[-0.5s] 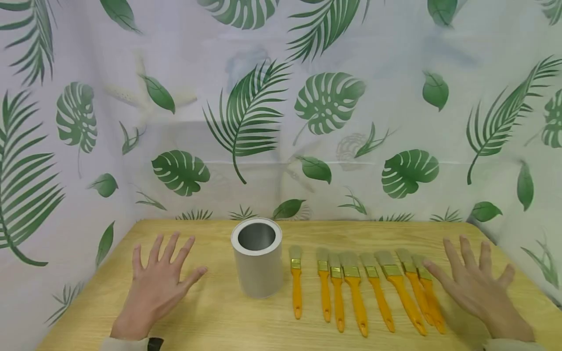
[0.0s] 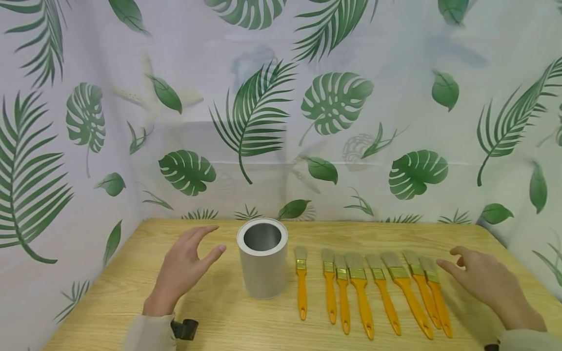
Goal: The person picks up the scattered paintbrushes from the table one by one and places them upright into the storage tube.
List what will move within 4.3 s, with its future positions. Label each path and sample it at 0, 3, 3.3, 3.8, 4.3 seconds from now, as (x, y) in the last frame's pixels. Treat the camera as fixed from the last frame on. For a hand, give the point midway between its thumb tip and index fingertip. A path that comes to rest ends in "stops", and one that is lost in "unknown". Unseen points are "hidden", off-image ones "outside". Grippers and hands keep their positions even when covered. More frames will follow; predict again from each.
orange-handled paintbrush: (436, 294) (441, 291) (439, 283) (424, 265) (400, 252)
left hand: (236, 232) (260, 237) stops
right hand: (439, 249) (433, 268) (434, 262) (421, 249) (402, 236)

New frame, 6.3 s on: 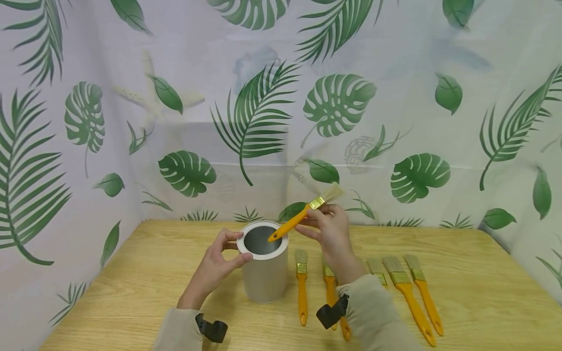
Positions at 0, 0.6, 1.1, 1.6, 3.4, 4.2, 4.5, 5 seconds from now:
orange-handled paintbrush: (304, 214) (273, 238) stops
orange-handled paintbrush: (425, 293) (425, 293) (425, 293) (425, 293) (426, 292) (424, 269) (409, 260) (388, 254)
right hand: (318, 206) (314, 215) (361, 224) (399, 238) (419, 275) (421, 248) (411, 244) (393, 238)

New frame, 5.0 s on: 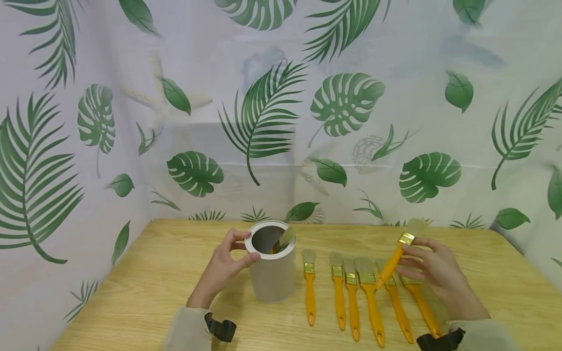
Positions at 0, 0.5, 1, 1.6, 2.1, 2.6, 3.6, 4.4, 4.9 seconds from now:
orange-handled paintbrush: (398, 254) (372, 240) (344, 224) (320, 221) (295, 222) (287, 242) stops
right hand: (402, 238) (378, 226) (350, 215) (333, 212) (310, 214) (341, 210) (383, 228) (424, 255) (416, 271)

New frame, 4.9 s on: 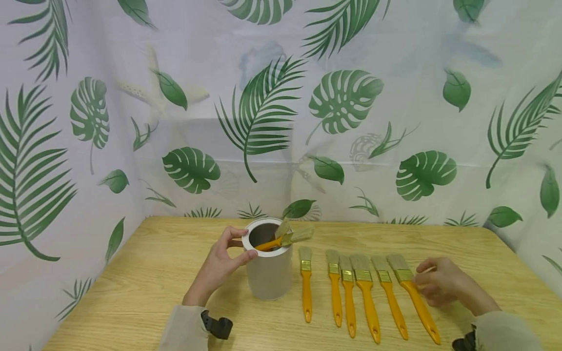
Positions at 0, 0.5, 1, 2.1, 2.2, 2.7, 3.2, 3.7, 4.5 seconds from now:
wide orange-handled paintbrush: (414, 295) (418, 296) (419, 288) (396, 250) (392, 248) (371, 243) (347, 233) (331, 215) (296, 218)
right hand: (411, 268) (410, 275) (414, 266) (399, 236) (396, 235) (377, 232) (357, 219) (342, 206) (312, 210)

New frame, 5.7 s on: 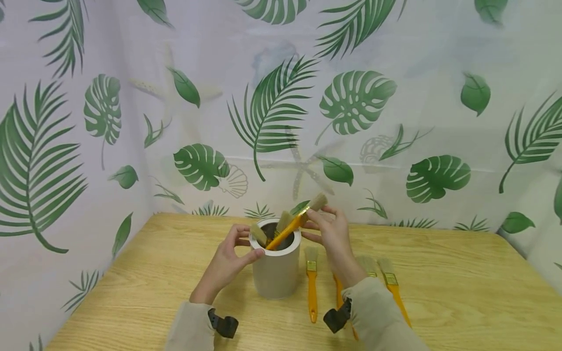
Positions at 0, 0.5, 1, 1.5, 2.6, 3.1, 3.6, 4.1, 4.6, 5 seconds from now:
wide orange-handled paintbrush: (296, 223) (285, 228) stops
orange-handled paintbrush: (396, 295) (396, 295) (396, 295) (396, 295) (396, 295) (399, 299) (400, 288) (396, 267) (389, 255) (382, 244)
right hand: (321, 206) (319, 210) (354, 220) (381, 236) (395, 270) (394, 277) (397, 265) (401, 247) (391, 242) (385, 234)

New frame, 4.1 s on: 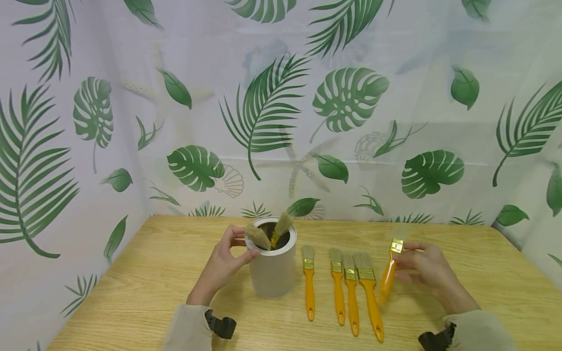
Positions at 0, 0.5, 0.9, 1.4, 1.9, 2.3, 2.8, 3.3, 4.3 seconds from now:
orange-handled paintbrush: (392, 264) (384, 252) (378, 241) (363, 227) (347, 218) (326, 211) (292, 215) (271, 233) (271, 233)
right hand: (397, 244) (387, 238) (381, 231) (369, 218) (357, 208) (337, 203) (305, 208) (348, 224) (375, 278)

